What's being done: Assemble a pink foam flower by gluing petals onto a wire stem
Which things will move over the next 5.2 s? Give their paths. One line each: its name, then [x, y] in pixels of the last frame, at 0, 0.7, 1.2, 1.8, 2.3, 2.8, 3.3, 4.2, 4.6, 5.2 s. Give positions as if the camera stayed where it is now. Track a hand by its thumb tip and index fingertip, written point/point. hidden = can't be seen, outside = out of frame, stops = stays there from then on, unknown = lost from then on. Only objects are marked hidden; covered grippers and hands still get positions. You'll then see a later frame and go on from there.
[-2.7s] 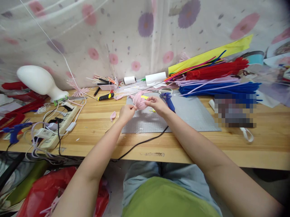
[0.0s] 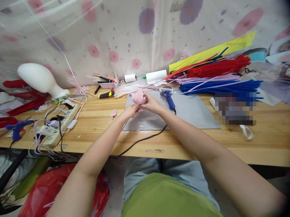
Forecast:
pink flower on wire stem: [139, 99] [139, 98] [140, 97] [139, 98] [140, 97] [138, 97] [138, 98] [137, 95] [136, 93] [124, 96]
left hand: [140, 104]/[141, 108] [140, 106]/[140, 108] [141, 104]/[142, 106] [140, 105]/[142, 105] [142, 104]/[144, 105] [143, 105]/[143, 107] [142, 106]/[143, 108] [142, 104]/[142, 105] [140, 101]/[141, 102] [126, 100]/[127, 100]
right hand: [140, 107]/[139, 98] [139, 106]/[139, 98] [141, 103]/[143, 95] [141, 103]/[143, 95] [143, 103]/[143, 94] [141, 103]/[141, 93] [141, 104]/[140, 93] [138, 102]/[140, 93] [138, 98]/[141, 90] [147, 92]/[146, 89]

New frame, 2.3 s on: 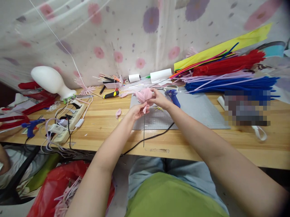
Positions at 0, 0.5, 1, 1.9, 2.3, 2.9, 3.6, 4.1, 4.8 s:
pink flower on wire stem: [145, 96] [142, 96] [142, 97] [142, 94] [140, 92] [128, 96] [127, 100] [132, 101] [132, 102]
left hand: [146, 103]/[148, 104] [148, 104]/[148, 106] [147, 105]/[147, 107] [147, 103]/[147, 104] [145, 100]/[145, 101] [131, 100]/[131, 100] [130, 103]/[131, 103] [136, 102]/[138, 103] [140, 102]/[139, 106]
right hand: [148, 102]/[148, 93] [146, 103]/[145, 92] [146, 103]/[144, 92] [142, 101]/[144, 92] [142, 97]/[146, 89] [151, 91]/[150, 88] [143, 95]/[142, 96] [145, 103]/[144, 105] [140, 107]/[141, 109]

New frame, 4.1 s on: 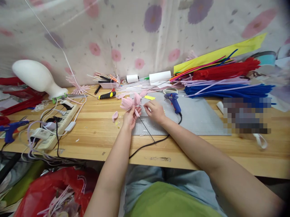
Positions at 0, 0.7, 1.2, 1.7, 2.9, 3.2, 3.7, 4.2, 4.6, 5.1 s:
pink flower on wire stem: [130, 104] [131, 104] [132, 102] [140, 94] [141, 103] [143, 105] [132, 95] [139, 100] [143, 100] [144, 100]
pink petal: [137, 99] [138, 100] [139, 99] hidden hidden [149, 92] [157, 100] hidden hidden hidden
left hand: [135, 105]/[137, 106] [139, 106]/[138, 109] [139, 105]/[139, 107] [143, 100]/[147, 102] unknown
right hand: [145, 106]/[144, 108] [139, 111]/[140, 113] [143, 105]/[142, 100] [142, 95]/[145, 96] [140, 101]/[143, 102] [149, 92]/[151, 95] [153, 103]/[153, 98] [138, 107]/[139, 103] [141, 109]/[141, 104] [140, 107]/[141, 106]

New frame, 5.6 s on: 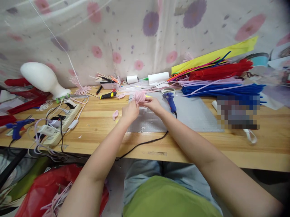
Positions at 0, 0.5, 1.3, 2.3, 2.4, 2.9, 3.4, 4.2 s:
pink flower on wire stem: [140, 97] [138, 96] [133, 95] [133, 98] stops
pink petal: hidden hidden [146, 104] [152, 107] [152, 108] [154, 105] [144, 109] [147, 111]
left hand: [137, 104]/[135, 104] [135, 103]/[136, 105] [134, 101]/[135, 103] [153, 111]/[154, 111] [153, 110]/[154, 110] [154, 110]/[154, 111] [149, 109]/[148, 109] [150, 111]/[147, 110]
right hand: [139, 104]/[138, 102] [137, 102]/[136, 103] [145, 98]/[141, 93] [150, 103]/[152, 103] [152, 102]/[155, 104] [152, 105]/[154, 99] [150, 108]/[151, 109] [163, 98]/[165, 103]

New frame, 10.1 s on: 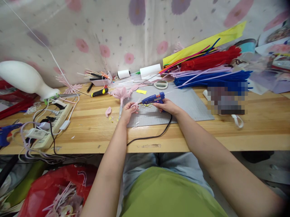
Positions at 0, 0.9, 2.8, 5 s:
pink flower on wire stem: [122, 93] [122, 93] [122, 92] [131, 96]
pink petal: [135, 107] [136, 107] [99, 103] [124, 97]
blue hot glue gun: [155, 98] [155, 98] [163, 94] [163, 94]
left hand: [138, 107]/[135, 105] [138, 107]/[136, 105] [101, 101]/[100, 99] [129, 99]/[128, 97]
right hand: [151, 104]/[158, 106] [151, 103]/[158, 105] [119, 98]/[119, 99] [134, 103]/[136, 104]

